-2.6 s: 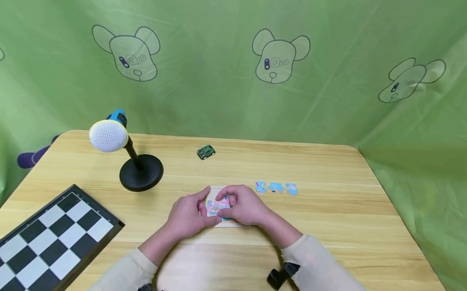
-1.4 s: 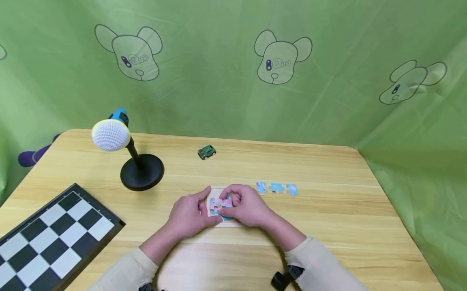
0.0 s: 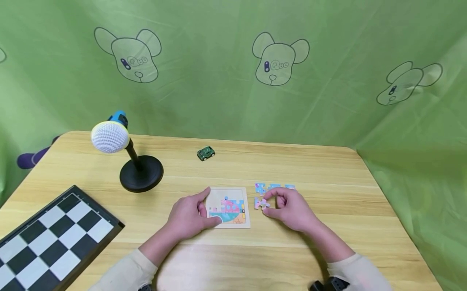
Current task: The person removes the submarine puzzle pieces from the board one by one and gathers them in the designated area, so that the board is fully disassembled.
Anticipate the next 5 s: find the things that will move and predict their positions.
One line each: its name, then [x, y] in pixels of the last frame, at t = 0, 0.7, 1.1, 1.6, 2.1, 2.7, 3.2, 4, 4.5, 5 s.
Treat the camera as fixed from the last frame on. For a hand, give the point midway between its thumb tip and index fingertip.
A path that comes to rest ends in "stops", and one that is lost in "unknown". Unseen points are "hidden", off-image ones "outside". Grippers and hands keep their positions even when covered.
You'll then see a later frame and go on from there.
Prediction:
mostly pink puzzle piece: [228, 206] [228, 206] [228, 206] [228, 206] [228, 206] [228, 205] [227, 205] [226, 206] [236, 205] [260, 205]
right hand: [274, 205] [276, 204] [271, 204] [249, 205] [237, 206] [238, 207] [237, 208] [237, 208] [248, 208] [270, 208]

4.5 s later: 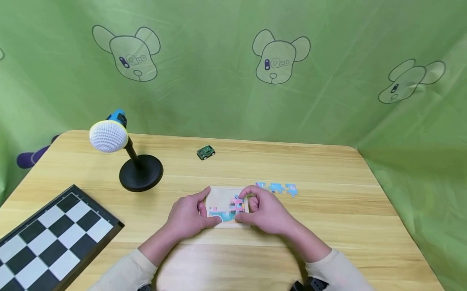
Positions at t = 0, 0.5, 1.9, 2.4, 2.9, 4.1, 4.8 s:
mostly pink puzzle piece: [236, 205] [260, 205] [278, 204] stops
right hand: [249, 207] [270, 207] [290, 205] [286, 205] [263, 207] [248, 209] [248, 209]

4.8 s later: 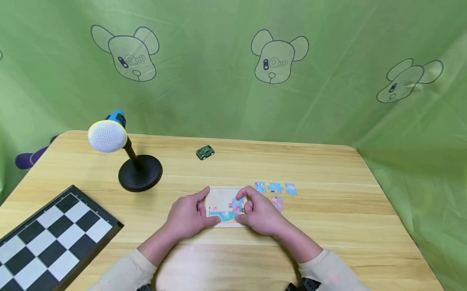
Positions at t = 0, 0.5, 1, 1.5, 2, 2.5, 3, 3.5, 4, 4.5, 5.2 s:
blue edge puzzle piece with pink patch: [236, 205] [235, 205] [233, 207] [234, 210] [253, 209] [277, 208] [293, 206] stops
right hand: [247, 208] [247, 208] [248, 210] [249, 212] [268, 211] [291, 210] [306, 208] [308, 205] [307, 203] [299, 204] [255, 207]

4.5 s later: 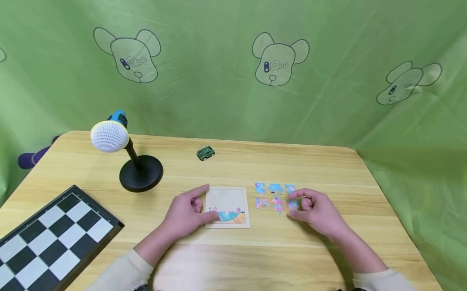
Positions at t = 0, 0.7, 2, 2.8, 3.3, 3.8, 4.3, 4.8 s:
orange and teal corner puzzle piece: [219, 217] [219, 217] [216, 217] [216, 217] [213, 216] [213, 217] [221, 216] [245, 218]
left hand: [225, 197] [223, 206] stops
right hand: [298, 205] [255, 208] [231, 216] [232, 216] [231, 215] [229, 217] [236, 216] [259, 219]

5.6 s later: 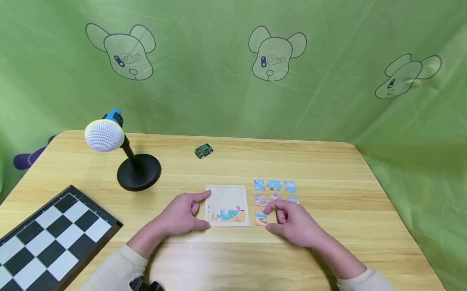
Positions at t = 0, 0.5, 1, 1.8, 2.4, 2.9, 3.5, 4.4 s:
mostly teal edge puzzle piece: [227, 215] [227, 215] [227, 215] [228, 214] [228, 214] [225, 217] [232, 216] [273, 215]
right hand: [276, 220] [268, 214] [244, 213] [244, 214] [244, 214] [243, 216] [248, 218] [286, 216]

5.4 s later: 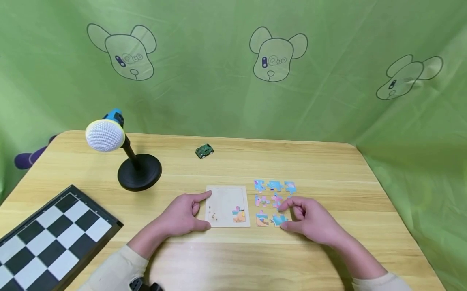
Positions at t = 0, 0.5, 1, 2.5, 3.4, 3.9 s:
mostly orange corner puzzle piece: [239, 216] [239, 216] [238, 214] [244, 214] [281, 216] [295, 218]
right hand: [290, 218] [263, 215] [251, 212] [257, 215] [293, 217] [307, 219]

